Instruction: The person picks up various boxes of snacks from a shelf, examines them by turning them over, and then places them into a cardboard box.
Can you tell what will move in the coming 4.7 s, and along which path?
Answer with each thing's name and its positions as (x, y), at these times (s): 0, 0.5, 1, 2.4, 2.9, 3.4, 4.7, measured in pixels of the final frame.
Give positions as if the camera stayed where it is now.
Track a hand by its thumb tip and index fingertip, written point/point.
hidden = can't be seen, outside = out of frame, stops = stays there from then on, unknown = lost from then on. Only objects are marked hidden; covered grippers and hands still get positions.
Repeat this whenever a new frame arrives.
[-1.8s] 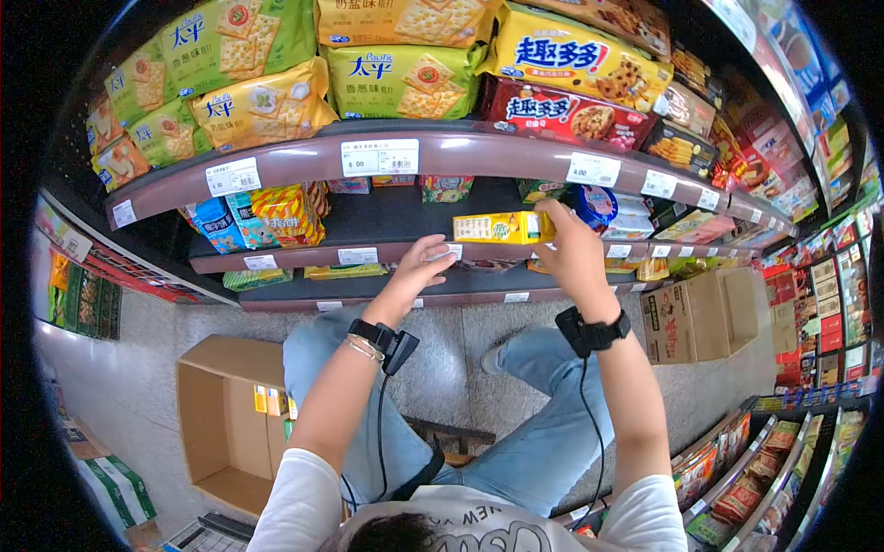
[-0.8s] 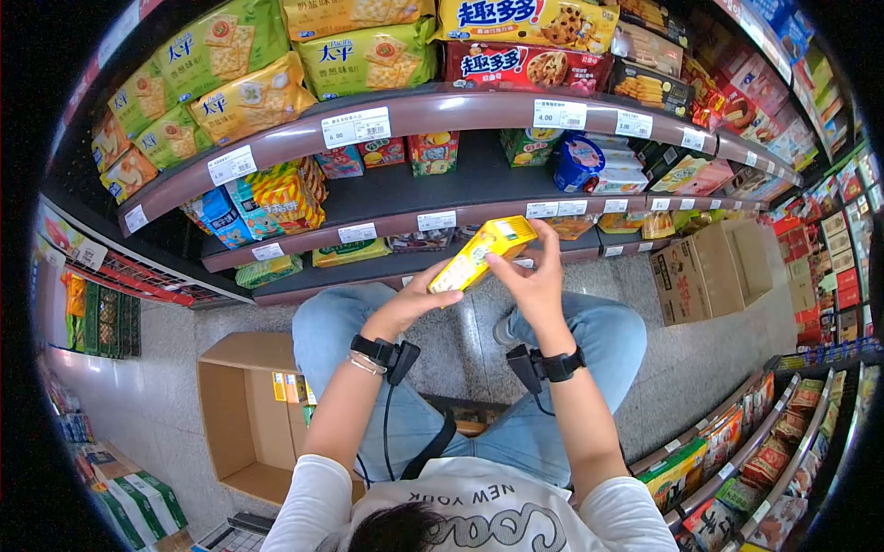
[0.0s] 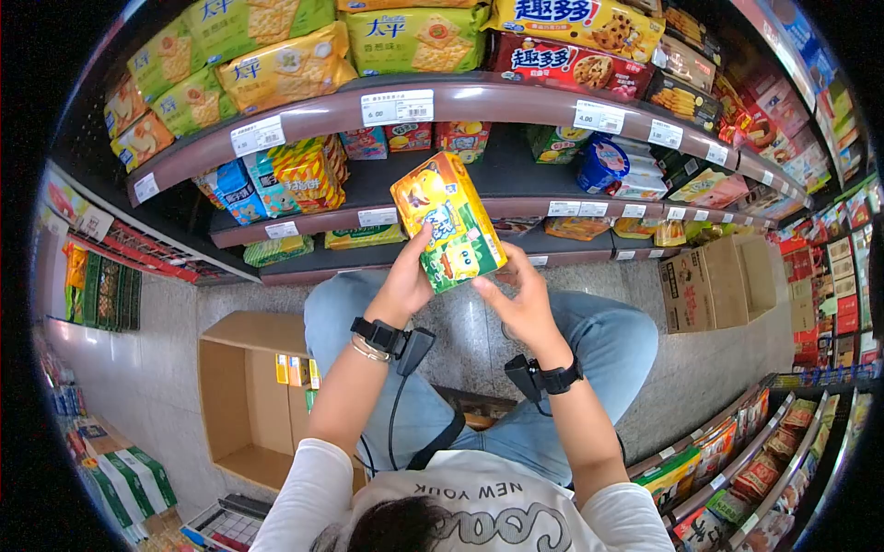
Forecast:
yellow snack box: (447, 222) (290, 338) (227, 442) (282, 399) (283, 401) (284, 399) hidden
left hand: (429, 225)/(452, 217) (246, 296)/(282, 267) (217, 426)/(219, 407) (305, 407)/(292, 409) (306, 409)/(293, 411) (306, 407)/(292, 406) (266, 310)/(268, 289)
right hand: (477, 282)/(491, 245) (369, 369)/(369, 317) (272, 425)/(254, 394) (290, 388)/(290, 381) (296, 387)/(296, 380) (298, 387)/(298, 380) (305, 281)/(301, 270)

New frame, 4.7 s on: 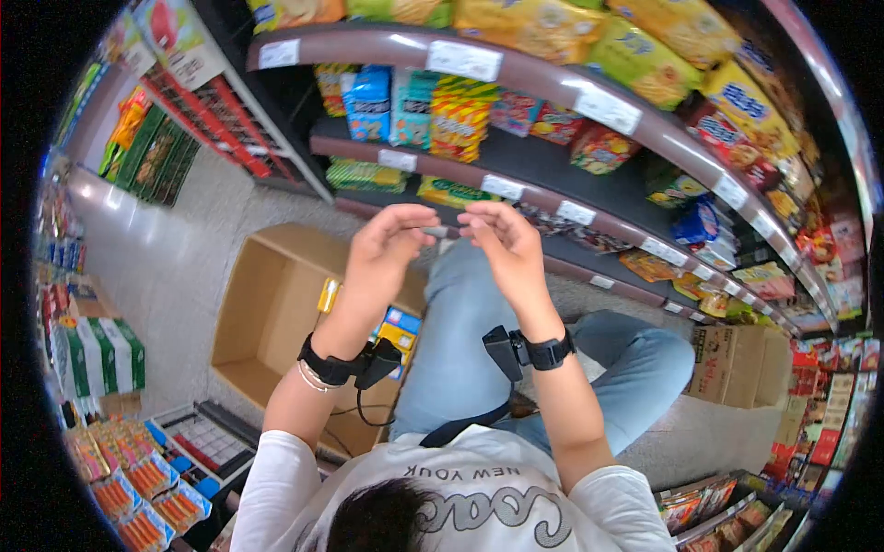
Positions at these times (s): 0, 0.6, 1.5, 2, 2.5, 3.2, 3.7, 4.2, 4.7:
red snack box: (602, 149) (602, 149) (604, 171) (598, 235) (583, 251) (609, 275) (604, 249) (601, 260) (618, 253)
left hand: (421, 234)/(430, 214) (606, 244)/(608, 239) (587, 197)/(581, 186) (607, 224)/(600, 199) (584, 230)/(578, 209) (599, 265)/(596, 253) (600, 276)/(592, 220) (586, 251)/(589, 240) (602, 255)/(598, 222)
right hand: (474, 222)/(469, 209) (639, 247)/(642, 234) (622, 187)/(633, 171) (629, 237)/(652, 215) (613, 289)/(624, 272) (648, 297)/(653, 280) (611, 286)/(634, 273) (635, 278)/(658, 263) (655, 277)/(673, 253)

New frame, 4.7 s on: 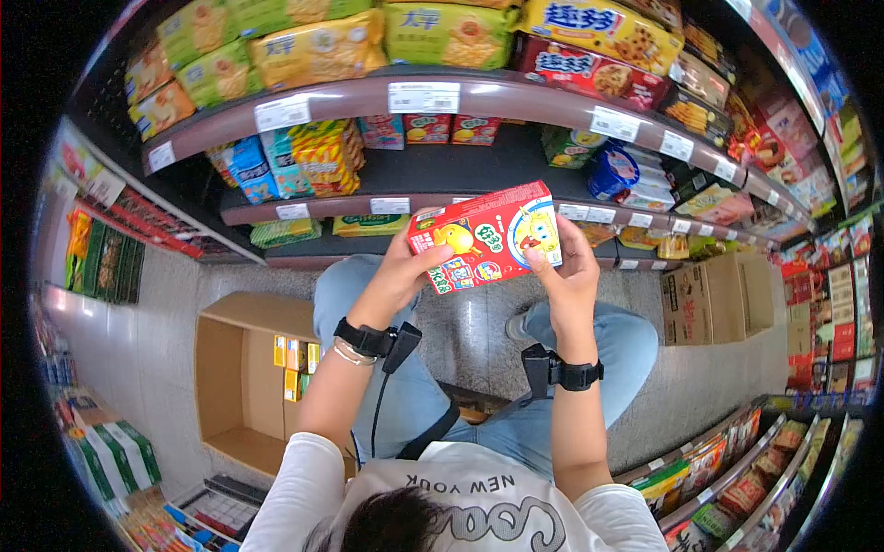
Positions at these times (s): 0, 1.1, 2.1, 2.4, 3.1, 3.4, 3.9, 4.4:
red snack box: (485, 237) (237, 399) (269, 387) (277, 384) stops
left hand: (449, 248)/(449, 214) (246, 408)/(232, 399) (274, 391)/(262, 389) (284, 392)/(278, 387) (262, 382)/(255, 380) (248, 368)/(246, 364) (311, 280)/(308, 266) (461, 158)/(458, 150)
right hand: (528, 250)/(550, 216) (242, 392)/(233, 374) (270, 390)/(271, 373) (272, 388)/(277, 370) (273, 367)/(274, 360) (268, 358)/(268, 351) (322, 278)/(321, 265) (490, 160)/(488, 154)

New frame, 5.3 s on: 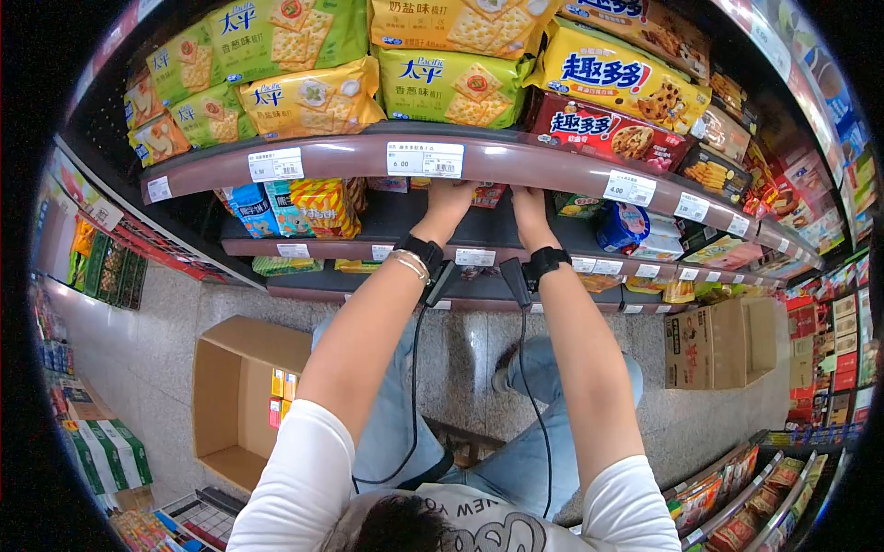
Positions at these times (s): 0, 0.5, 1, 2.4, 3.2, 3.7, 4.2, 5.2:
red snack box: (486, 196) (484, 253) (463, 344) (440, 342) (457, 342) (452, 355) (385, 354) (251, 451)
left hand: (478, 174)/(468, 163) (464, 265)/(451, 236) (447, 352)/(430, 306) (408, 341)/(414, 312) (419, 367)/(411, 324) (405, 369)/(402, 322) (327, 380)/(324, 343) (237, 468)/(241, 464)
right hand: (510, 174)/(512, 164) (513, 277)/(520, 253) (488, 364)/(509, 321) (486, 377)/(508, 335) (508, 371)/(522, 335) (504, 369)/(510, 330) (432, 370)/(429, 343) (256, 470)/(236, 448)

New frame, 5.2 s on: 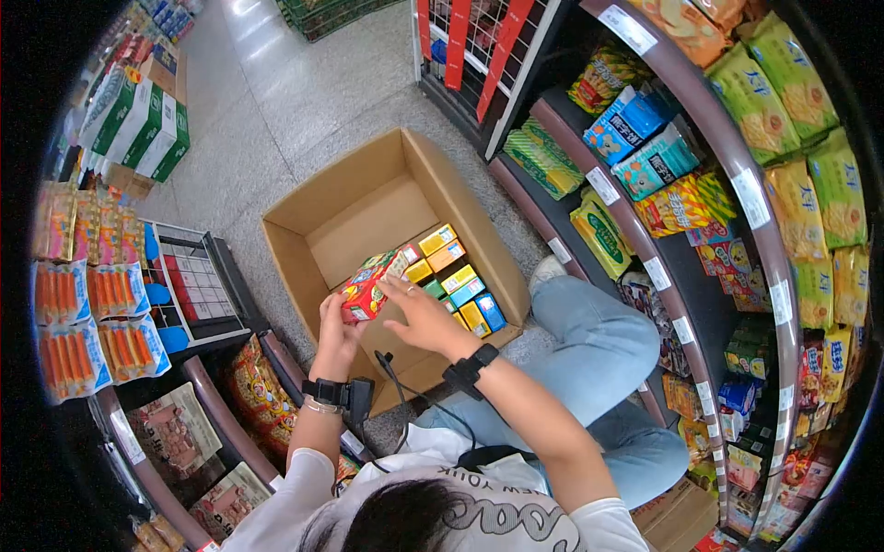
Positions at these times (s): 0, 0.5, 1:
red snack box: (372, 286) (384, 246) (416, 225)
left hand: (341, 292)/(340, 285) (364, 240)/(366, 241) (407, 212)/(397, 221)
right hand: (388, 324)/(383, 282) (385, 267)/(392, 236) (417, 229)/(419, 218)

